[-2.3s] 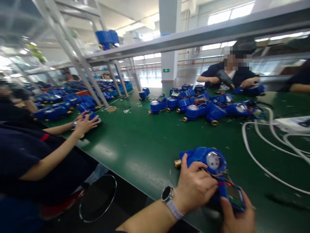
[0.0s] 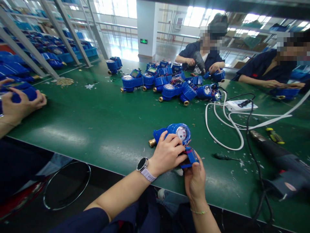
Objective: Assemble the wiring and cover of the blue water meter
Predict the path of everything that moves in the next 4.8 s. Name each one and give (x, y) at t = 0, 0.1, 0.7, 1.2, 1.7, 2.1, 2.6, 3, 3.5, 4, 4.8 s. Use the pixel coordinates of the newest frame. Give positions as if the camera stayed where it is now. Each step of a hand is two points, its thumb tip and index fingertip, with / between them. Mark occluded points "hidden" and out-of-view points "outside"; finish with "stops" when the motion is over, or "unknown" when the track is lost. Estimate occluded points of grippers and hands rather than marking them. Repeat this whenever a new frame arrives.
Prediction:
blue cover with LCD circuit module: (189, 157) (189, 157) (192, 160) (191, 161) (185, 163) (180, 163) (179, 164) (185, 165) (191, 165) (192, 164) (194, 163)
left hand: (187, 153)/(183, 153) (187, 153)/(183, 153) (183, 156)/(179, 158) (178, 157)/(183, 155) (170, 157)/(174, 156) (166, 156)/(169, 156) (167, 156)/(168, 155) (175, 153)/(176, 154) (181, 153)/(181, 153) (184, 153)/(180, 151) (176, 148)/(177, 150)
right hand: (194, 160)/(192, 150) (194, 160)/(191, 150) (189, 163)/(195, 153) (183, 166)/(198, 153) (175, 169)/(194, 154) (173, 171)/(191, 155) (174, 174)/(189, 157) (190, 168)/(191, 154) (199, 165)/(195, 160) (201, 165)/(194, 159) (198, 163)/(196, 159)

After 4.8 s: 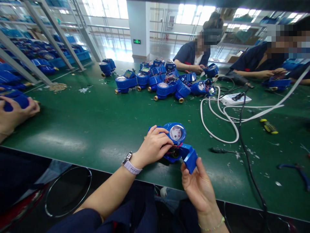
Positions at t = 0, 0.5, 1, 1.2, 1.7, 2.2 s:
blue cover with LCD circuit module: (189, 158) (191, 160) (182, 159) (184, 160) (167, 151) (160, 141)
left hand: (172, 145)/(173, 146) (169, 143)/(171, 134) (171, 166)/(169, 163) (173, 172)/(168, 164) (167, 160)/(160, 137) (161, 148)/(150, 127)
right hand: (193, 158)/(192, 154) (198, 158)/(193, 155) (189, 165)/(189, 148) (188, 164)/(192, 147) (167, 165)/(180, 140) (170, 158)/(170, 150)

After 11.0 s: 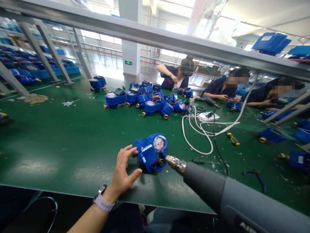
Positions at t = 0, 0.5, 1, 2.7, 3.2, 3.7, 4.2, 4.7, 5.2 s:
gray heat gun: hidden outside (263, 173) (251, 163) stops
left hand: (141, 168)/(136, 149) (123, 157)/(121, 151) (144, 169)/(138, 148) unknown

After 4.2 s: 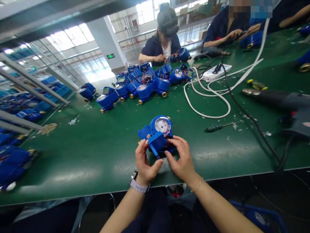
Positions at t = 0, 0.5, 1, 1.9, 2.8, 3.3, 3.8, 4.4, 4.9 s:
right hand: (167, 150)/(167, 141) (163, 146)/(161, 139) (164, 146)/(162, 140) (164, 146)/(164, 139) (162, 145)/(163, 136) unknown

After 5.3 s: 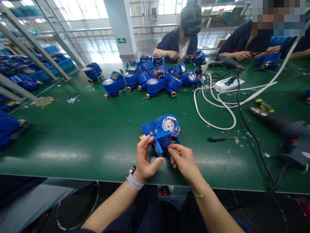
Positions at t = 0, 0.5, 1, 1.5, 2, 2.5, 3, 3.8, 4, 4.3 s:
left hand: (161, 158)/(148, 138) (161, 157)/(147, 136) (161, 151)/(146, 130) (158, 144)/(144, 123) (154, 144)/(141, 126) (152, 142)/(142, 125) (152, 142)/(142, 126) (153, 143)/(142, 126) (153, 143)/(143, 126) (155, 145)/(143, 127)
right hand: (167, 148)/(165, 149) (167, 147)/(167, 153) (165, 147)/(164, 155) (166, 148)/(166, 156) (169, 148)/(167, 150) (170, 151)/(167, 150) (168, 151)/(169, 150) (169, 148)/(168, 150) (170, 147)/(170, 149) (173, 144)/(170, 150)

